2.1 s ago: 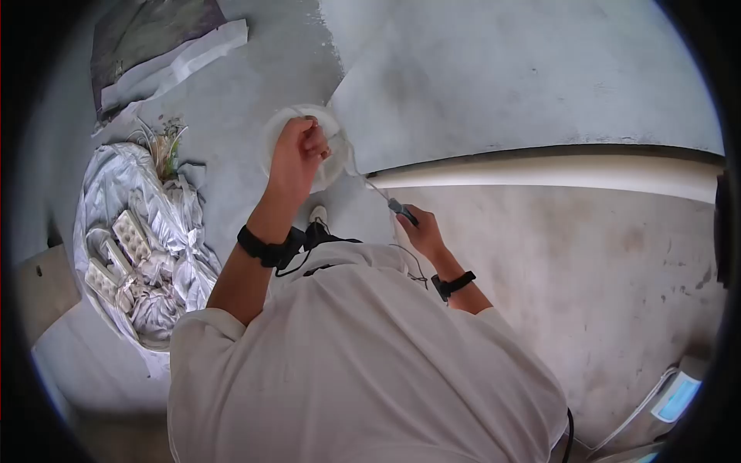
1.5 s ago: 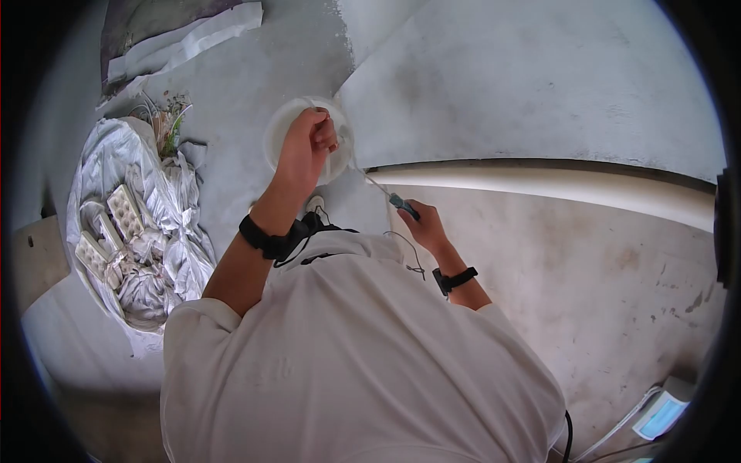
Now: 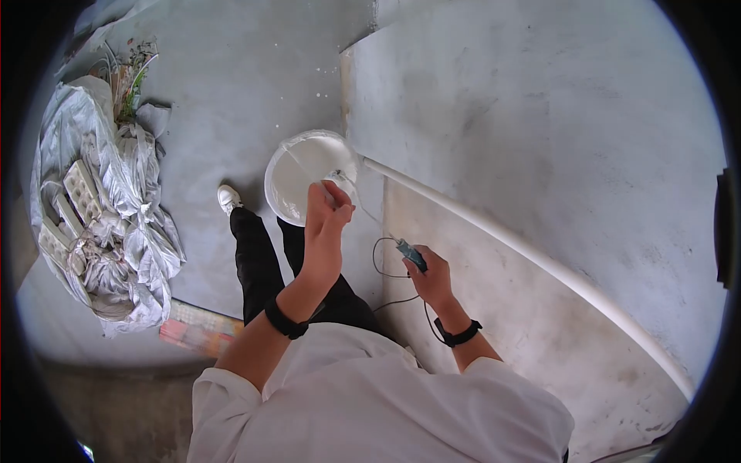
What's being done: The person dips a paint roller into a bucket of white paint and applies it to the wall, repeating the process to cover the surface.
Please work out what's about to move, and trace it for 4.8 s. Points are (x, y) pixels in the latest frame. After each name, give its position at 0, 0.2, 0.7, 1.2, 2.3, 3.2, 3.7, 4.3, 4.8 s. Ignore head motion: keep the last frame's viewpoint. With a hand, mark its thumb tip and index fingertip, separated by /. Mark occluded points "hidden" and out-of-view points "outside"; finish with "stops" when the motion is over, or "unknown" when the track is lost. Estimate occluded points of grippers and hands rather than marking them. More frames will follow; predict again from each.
white paint bucket: (311, 177) (325, 161) (290, 125) (255, 84) (271, 82) (282, 83) stops
small paint roller with blue handle: (376, 221) (373, 213) (332, 191) (297, 137) (299, 106) (302, 84) (307, 80) (304, 81) (318, 69)
left hand: (347, 209)/(339, 204) (343, 186)/(343, 183) (286, 138)/(291, 141) (254, 88)/(257, 95) (259, 86)/(266, 90) (271, 71)/(275, 77) stops
right hand: (407, 260)/(412, 252) (401, 252)/(406, 243) (356, 228)/(367, 221) (317, 171)/(326, 167) (319, 127)/(326, 128) (320, 89)/(325, 87) (326, 90)/(329, 88) (324, 90)/(328, 90) (334, 84)/(340, 87)

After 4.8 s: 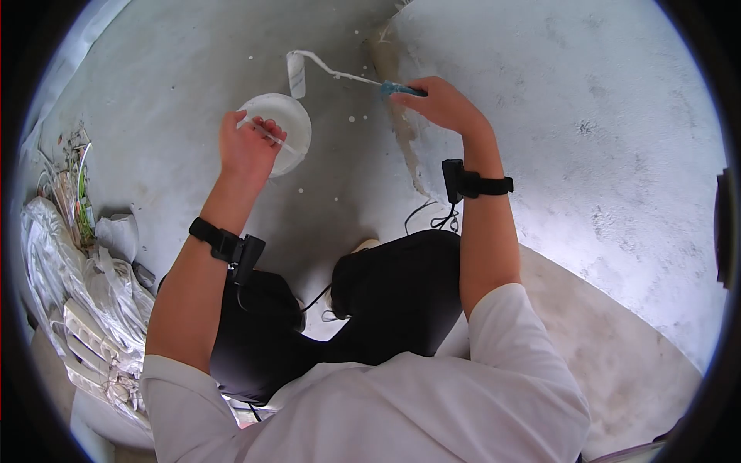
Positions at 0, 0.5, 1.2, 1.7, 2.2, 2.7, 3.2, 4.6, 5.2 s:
small paint roller with blue handle: (348, 76) (360, 61) (383, 52) (378, 68) (387, 65) (387, 67) (387, 72) (375, 79) (379, 68)
right hand: (396, 102)/(408, 107) (404, 91)/(408, 107) (390, 90)/(389, 105) (379, 105)/(382, 118) (383, 101)/(386, 115) (381, 102)/(384, 114) (380, 107)/(386, 118) (364, 114)/(366, 125) (370, 102)/(374, 111)

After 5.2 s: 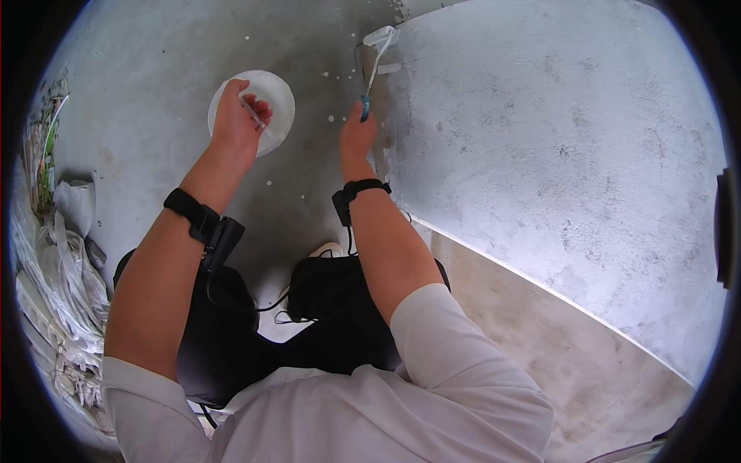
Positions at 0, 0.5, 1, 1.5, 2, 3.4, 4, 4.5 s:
small paint roller with blue handle: (373, 72) (377, 67) (378, 67) (378, 80) (374, 95) (381, 65) (379, 77) (369, 109)
right hand: (358, 102)/(358, 113) (364, 97)/(365, 108) (366, 95)/(364, 108) (363, 108)/(361, 118) (356, 123)/(355, 134) (369, 96)/(369, 106) (363, 107)/(361, 120) (347, 134)/(343, 146)

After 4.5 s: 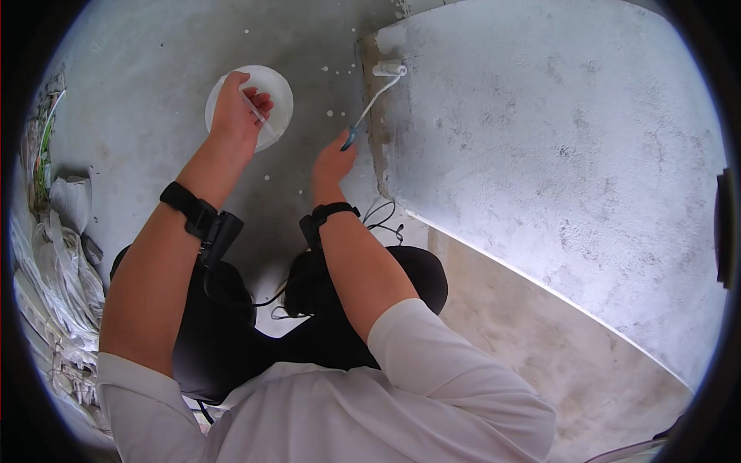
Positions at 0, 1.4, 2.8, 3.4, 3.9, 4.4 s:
small paint roller with blue handle: (369, 104) (359, 87) (378, 60) (372, 74) (375, 57) (368, 89)
right hand: (348, 130)/(342, 141) (341, 115)/(335, 131) (361, 86)/(350, 96) (354, 101)/(343, 109) (360, 83)/(349, 94) (346, 115)/(337, 123)

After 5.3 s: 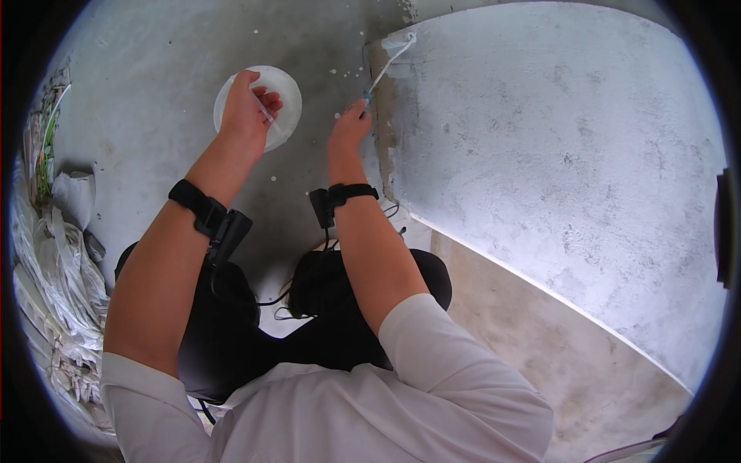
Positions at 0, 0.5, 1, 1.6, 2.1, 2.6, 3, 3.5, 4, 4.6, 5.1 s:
small paint roller with blue handle: (381, 74) (373, 89) (395, 58) (406, 91) (407, 142) (400, 109) (403, 151) (406, 199) (407, 193) (414, 210) (416, 191)
right hand: (363, 99)/(348, 107) (356, 112)/(342, 118) (391, 91)/(383, 102) (406, 127)/(401, 139) (401, 181)/(395, 189) (398, 149)/(393, 159) (400, 189)/(395, 199) (398, 226)/(396, 235) (399, 234)/(400, 238) (410, 251)/(407, 255) (410, 233)/(406, 239)

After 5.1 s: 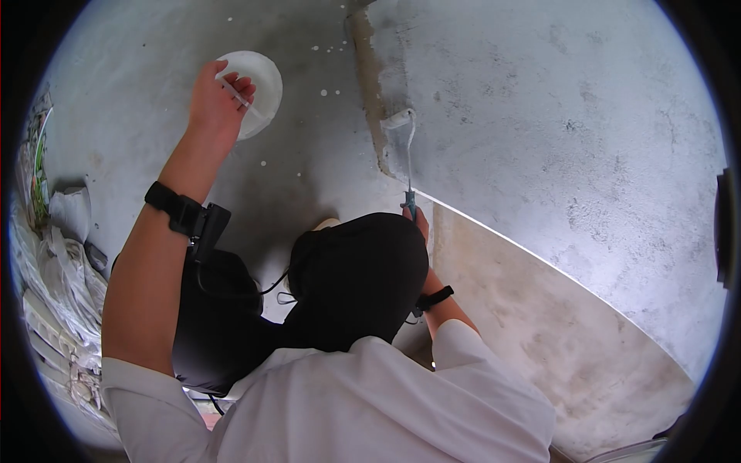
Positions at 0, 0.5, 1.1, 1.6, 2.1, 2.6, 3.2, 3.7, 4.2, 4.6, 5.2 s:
small paint roller with blue handle: (410, 162) (382, 88) (393, 133) (407, 179) (387, 128) (392, 161) (391, 159) (387, 86) (407, 85) (413, 135) (405, 75)
right hand: (405, 207)/(402, 213) (384, 129)/(383, 139) (393, 177)/(393, 182) (406, 220)/(407, 224) (389, 170)/(392, 171) (390, 194)/(394, 197) (389, 196)/(391, 201) (385, 126)/(384, 136) (399, 133)/(397, 140) (404, 182)/(401, 187) (401, 123)/(397, 133)

